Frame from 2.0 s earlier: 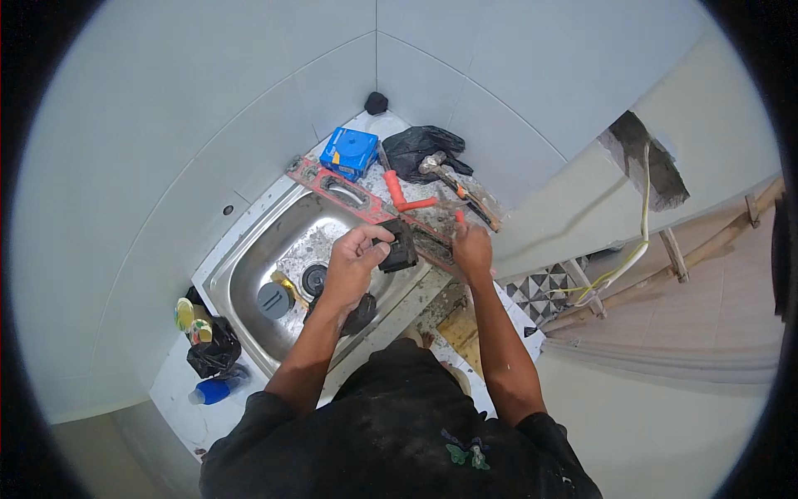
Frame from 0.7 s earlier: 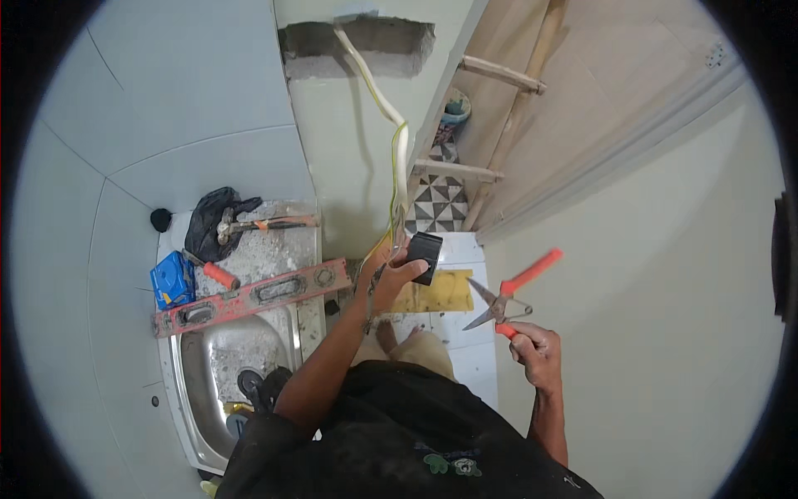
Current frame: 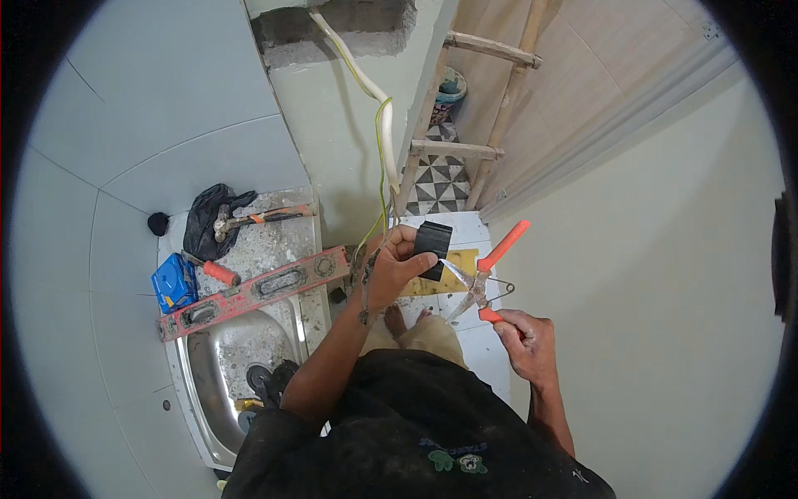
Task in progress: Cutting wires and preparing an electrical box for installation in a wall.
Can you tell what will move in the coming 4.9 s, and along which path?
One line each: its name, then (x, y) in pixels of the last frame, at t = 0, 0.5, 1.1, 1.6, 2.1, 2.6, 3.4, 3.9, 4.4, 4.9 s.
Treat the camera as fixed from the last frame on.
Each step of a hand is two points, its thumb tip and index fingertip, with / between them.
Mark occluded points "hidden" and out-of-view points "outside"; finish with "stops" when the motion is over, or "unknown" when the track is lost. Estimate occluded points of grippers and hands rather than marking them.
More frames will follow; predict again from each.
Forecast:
black plastic electrical box: (433, 247) (428, 255) (419, 284) (414, 277) (417, 261) (412, 267) (429, 273) (437, 276) (443, 275) (441, 268)
orange-handled snips: (479, 287) (471, 291) (457, 313) (461, 313) (458, 300) (455, 301) (471, 309) (483, 307) (485, 314) (477, 311)
left hand: (433, 257)/(429, 242) (425, 268)/(420, 255) (422, 290)/(424, 278) (414, 287)/(407, 269) (417, 271)/(416, 257) (413, 272)/(414, 260) (425, 277)/(433, 267) (435, 276)/(440, 271) (439, 279)/(446, 274) (436, 274)/(441, 268)
right hand: (498, 324)/(495, 317) (493, 326)/(490, 315) (482, 321)/(485, 312) (479, 330)/(480, 319) (484, 332)/(479, 326) (483, 323)/(480, 311) (498, 324)/(498, 321) (508, 327)/(511, 315) (508, 323)/(510, 315) (486, 341)/(486, 344)

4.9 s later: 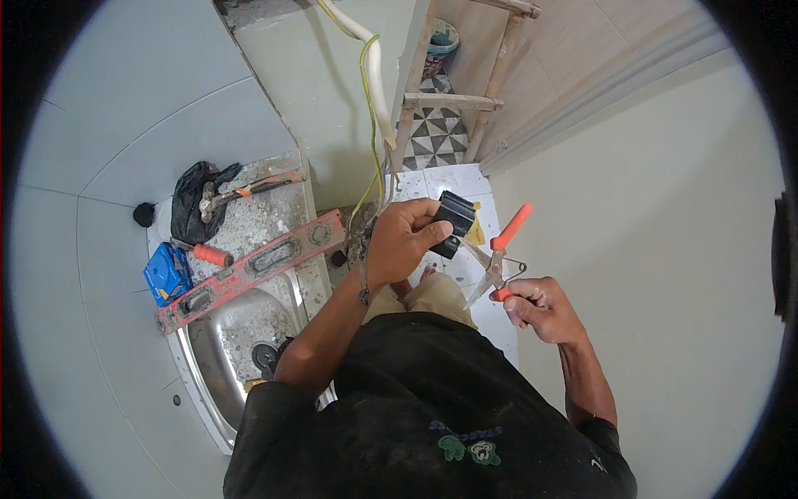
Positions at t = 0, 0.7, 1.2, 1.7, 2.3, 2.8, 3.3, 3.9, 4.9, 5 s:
black plastic electrical box: (453, 222) (440, 233) (428, 221) (447, 214) (428, 190) (430, 195) (441, 193) (439, 191) (458, 251) (451, 274)
orange-handled snips: (495, 268) (485, 272) (496, 280) (498, 258) (482, 268) (477, 256) (475, 254) (472, 254) (507, 258) (503, 257)
left hand: (448, 229)/(452, 222) (440, 236)/(442, 232) (429, 219)/(433, 208) (447, 230)/(441, 211) (437, 217)/(425, 202) (441, 228)/(432, 220) (445, 226)/(434, 221) (442, 217)/(439, 208) (450, 249)/(454, 243) (451, 256)/(457, 253)
right hand: (506, 301)/(505, 304) (500, 307)/(502, 303) (514, 272)/(522, 265) (501, 284)/(489, 274) (483, 298)/(470, 269) (487, 283)/(475, 263) (482, 279)/(477, 268) (481, 277)/(477, 267) (494, 271)/(489, 252) (491, 270)/(483, 256)

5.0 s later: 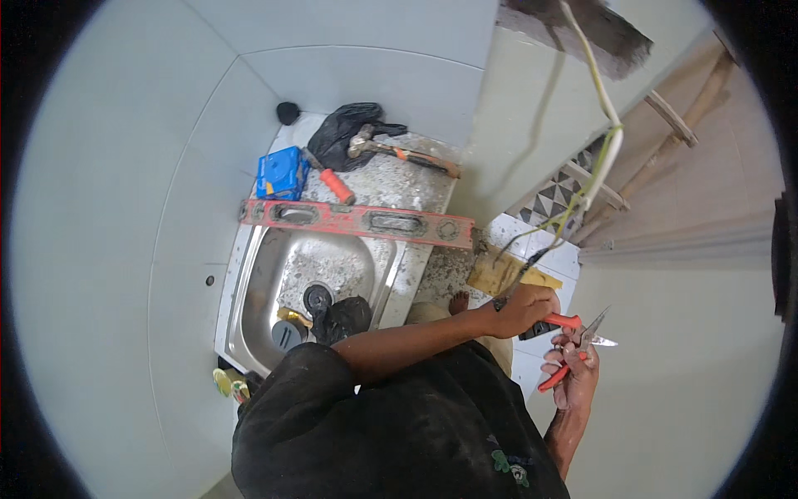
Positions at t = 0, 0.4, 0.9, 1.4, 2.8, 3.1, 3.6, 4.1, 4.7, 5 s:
black plastic electrical box: (537, 327) (526, 332) (565, 295) (574, 304) (557, 305) (553, 300) (556, 302) (551, 304) (542, 299) (548, 298)
orange-handled snips: (583, 337) (586, 316) (596, 354) (593, 354) (574, 361) (573, 351) (577, 352) (581, 350) (567, 341) (567, 342)
left hand: (547, 313)/(552, 313) (544, 319)/(542, 311) (562, 295)/(563, 278) (566, 299)/(568, 287) (549, 318)/(552, 298) (546, 310)/(547, 289) (551, 310)/(556, 289) (548, 310)/(552, 292) (542, 305)/(545, 287) (542, 305)/(548, 285)
right hand: (570, 342)/(567, 327) (586, 339)/(604, 325) (594, 390)/(590, 384) (590, 390)/(595, 378) (600, 395)/(597, 382) (580, 403)/(580, 375) (578, 391)/(579, 394) (601, 374)/(605, 369) (571, 390)/(574, 368) (572, 385)/(570, 377)

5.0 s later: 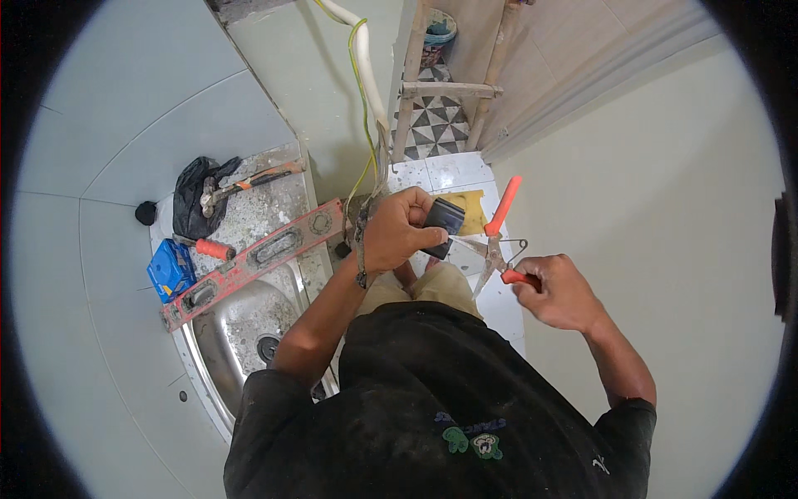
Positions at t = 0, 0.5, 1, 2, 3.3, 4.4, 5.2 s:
black plastic electrical box: (443, 226) (437, 232) (446, 229) (446, 214) (443, 210) (442, 225) (433, 221)
right hand: (525, 291)/(519, 284) (531, 256)/(525, 243) (530, 270)/(534, 261) (520, 263)/(520, 264) (506, 265)/(504, 290) (522, 243)/(524, 238) (508, 269)/(510, 261)

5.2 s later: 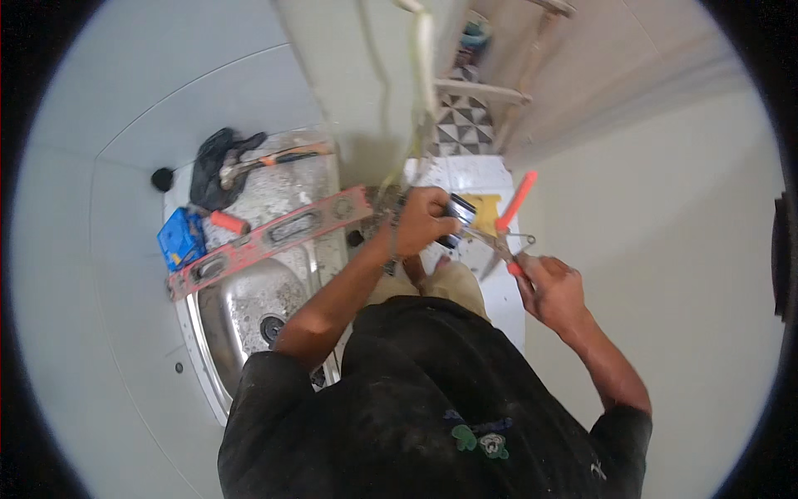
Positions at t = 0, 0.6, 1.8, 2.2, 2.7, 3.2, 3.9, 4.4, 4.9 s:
black plastic electrical box: (456, 218) (446, 224) (443, 230) (439, 232) (426, 218) (427, 223) (427, 218) (425, 220) (435, 225)
orange-handled snips: (501, 246) (493, 247) (489, 257) (490, 261) (473, 253) (473, 255) (476, 249) (477, 242) (485, 253)
left hand: (454, 226)/(457, 213) (446, 232)/(443, 217) (444, 235)/(446, 221) (440, 239)/(442, 223) (426, 224)/(422, 214) (424, 223)/(422, 215) (429, 222)/(423, 214) (425, 223)/(419, 213) (431, 234)/(434, 217)
right hand: (525, 275)/(529, 267) (518, 267)/(513, 254) (527, 268)/(529, 271) (520, 280)/(516, 266) (513, 274)/(498, 273) (502, 276)/(499, 263) (516, 269)/(505, 283) (517, 255)/(511, 240) (521, 266)/(518, 265)

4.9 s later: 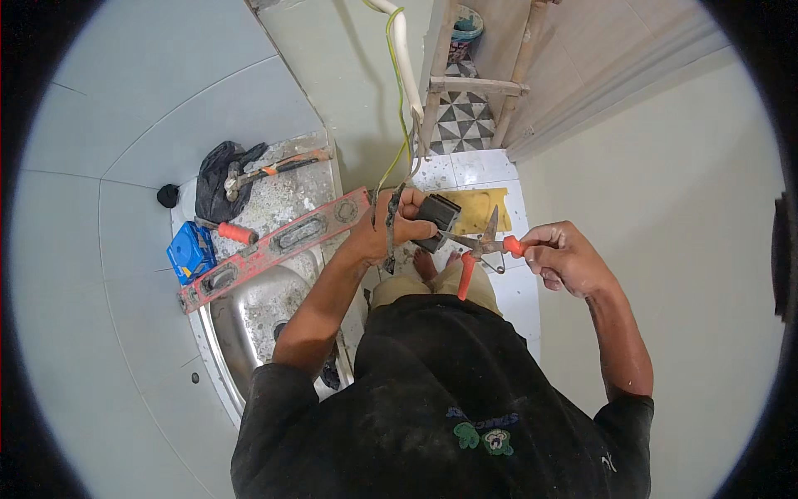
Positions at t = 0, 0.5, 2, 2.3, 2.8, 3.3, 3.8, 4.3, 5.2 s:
black plastic electrical box: (435, 221) (428, 217) (435, 221) (429, 220) (440, 232) (442, 207) (433, 211) (427, 210) (453, 221)
orange-handled snips: (486, 246) (479, 246) (482, 253) (481, 246) (494, 244) (536, 204) (492, 182) (474, 196) (557, 198)
left hand: (432, 230)/(434, 214) (430, 226)/(424, 216) (433, 222)/(434, 211) (434, 224)/(431, 212) (443, 238)/(442, 223) (442, 218)/(439, 214) (447, 234)/(438, 230) (437, 226)/(430, 219) (426, 219)/(437, 201)
right hand: (524, 256)/(520, 255) (512, 286)/(510, 276) (520, 267)/(509, 268) (512, 281)/(505, 264) (528, 240)/(528, 234) (496, 218)/(498, 224) (467, 217)/(469, 211) (459, 215)/(462, 215) (574, 237)/(558, 232)

